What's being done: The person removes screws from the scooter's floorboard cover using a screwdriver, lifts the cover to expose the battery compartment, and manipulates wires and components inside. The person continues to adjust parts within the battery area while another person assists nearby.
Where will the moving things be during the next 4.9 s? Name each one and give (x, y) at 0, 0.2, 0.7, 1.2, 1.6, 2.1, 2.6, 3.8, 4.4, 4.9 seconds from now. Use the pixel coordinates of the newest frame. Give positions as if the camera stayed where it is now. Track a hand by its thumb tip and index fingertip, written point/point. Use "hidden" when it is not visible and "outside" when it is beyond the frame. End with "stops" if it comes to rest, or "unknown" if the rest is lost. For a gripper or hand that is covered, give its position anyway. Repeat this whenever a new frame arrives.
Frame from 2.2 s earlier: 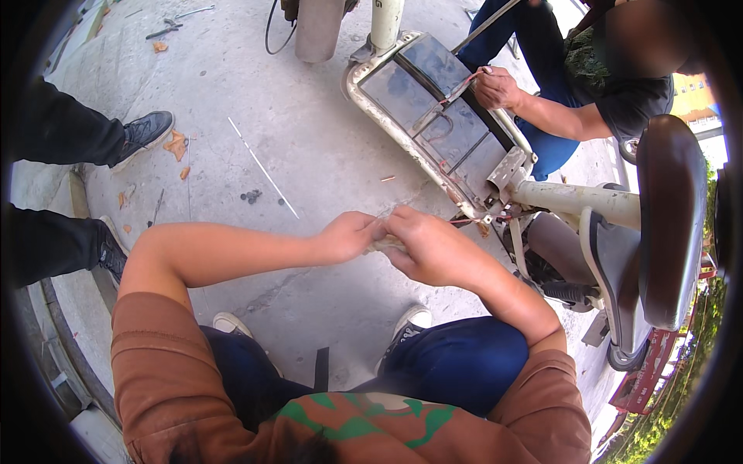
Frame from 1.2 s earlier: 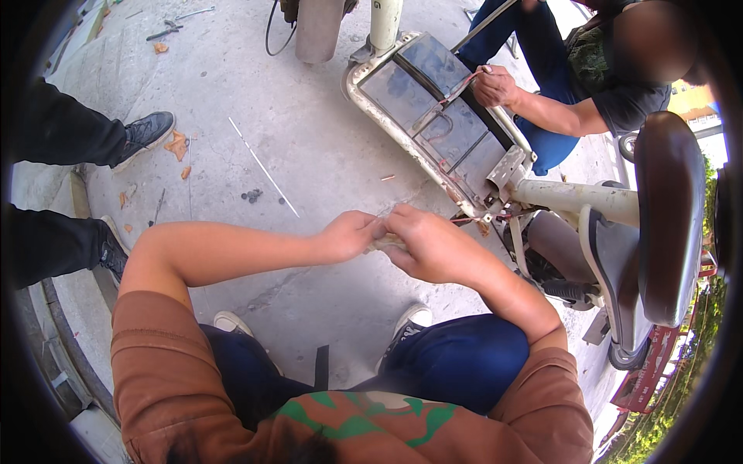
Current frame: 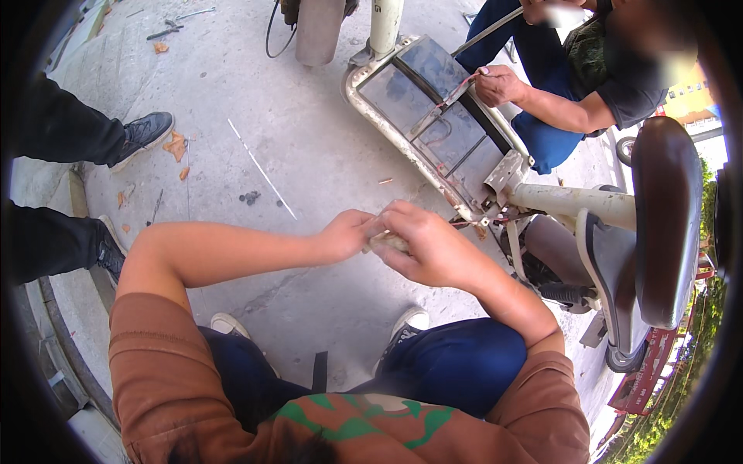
cream-handled screwdriver: (385, 241) (386, 240) (386, 240) (387, 240) (388, 241) (386, 246) (355, 262) (339, 277) stops
blue battery with dark top: (434, 66) (434, 66) (434, 66) (434, 66) (434, 66) (434, 66) (400, 88) (323, 202) (325, 204) (344, 198)
left hand: (389, 220)/(378, 245) (389, 219)/(378, 245) (389, 220)/(378, 244) (391, 220)/(380, 244) (391, 221)/(385, 241) (379, 229)/(377, 243) (353, 253)/(335, 254) (307, 207)/(294, 205) (323, 204)/(302, 183) (378, 154)/(370, 169)

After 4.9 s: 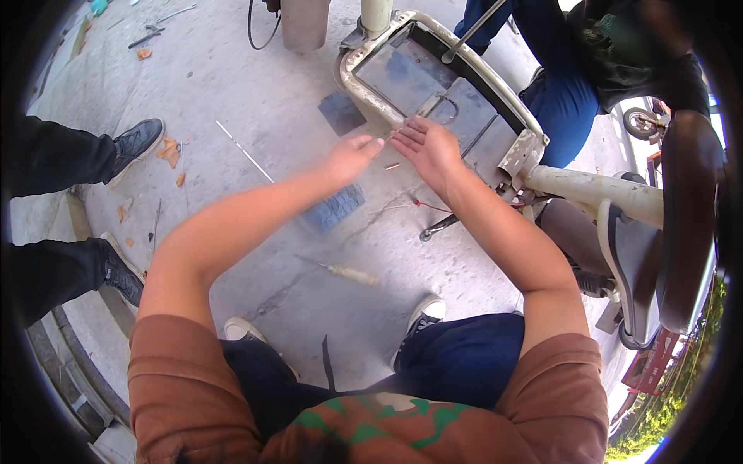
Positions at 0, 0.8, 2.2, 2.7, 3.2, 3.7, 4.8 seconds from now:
red battery wire: (389, 139) (405, 184) (420, 110) (414, 171) (419, 162) (441, 149) (423, 134)
left hand: (382, 140)/(375, 157) (398, 121)/(403, 93) (412, 111)/(423, 117) (368, 96)/(365, 99) (387, 72)/(344, 65) (386, 72)/(343, 65) (360, 87)/(345, 86)
right hand: (414, 117)/(399, 123) (414, 120)/(409, 143) (419, 109)/(408, 127) (423, 108)/(429, 127) (433, 109)/(427, 129) (467, 149)/(464, 157) (447, 96)/(439, 103)

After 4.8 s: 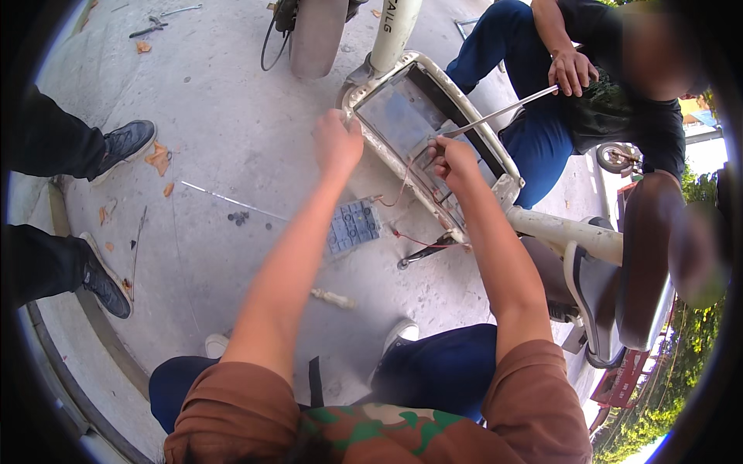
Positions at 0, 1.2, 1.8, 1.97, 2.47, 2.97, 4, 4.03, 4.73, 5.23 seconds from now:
teal and grey battery: (401, 121) (397, 118) (398, 126) (390, 133) (361, 175) (384, 196) (351, 161) stops
red battery wire: (409, 169) (413, 155) (394, 191) (393, 194) (403, 211) (418, 195) hidden hidden (404, 198) (404, 198)
left hand: (358, 121)/(343, 118) (413, 139)/(414, 153) (345, 126)/(343, 145) (326, 116)/(339, 126) (324, 180)/(324, 176) (395, 202)/(368, 163) (418, 187)/(400, 185) (416, 184)/(398, 183) (446, 159)/(430, 116) (457, 161)/(449, 124)
right hand: (437, 137)/(429, 143) (432, 126)/(428, 137) (419, 178)/(430, 191) (418, 186)/(429, 195) (414, 202)/(425, 203) (420, 199)/(430, 200) (485, 139)/(483, 144) (487, 138)/(485, 143) (469, 137)/(466, 148) (463, 130)/(460, 141)

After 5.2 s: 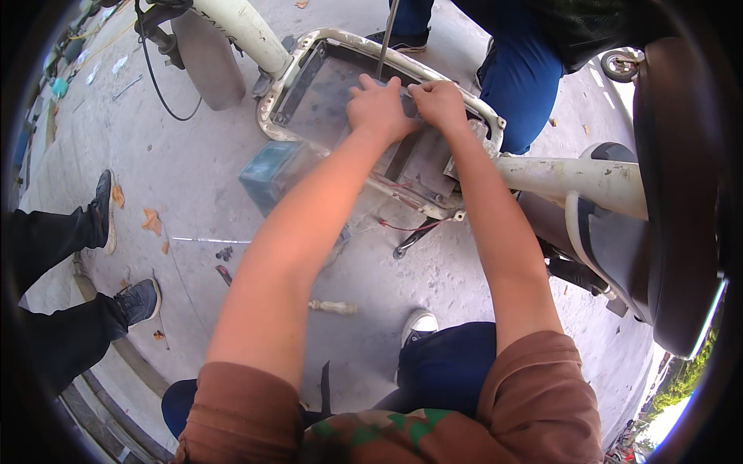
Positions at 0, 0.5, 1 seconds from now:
left hand: (416, 125)/(392, 88) (412, 123)/(388, 87) (391, 113)/(371, 83)

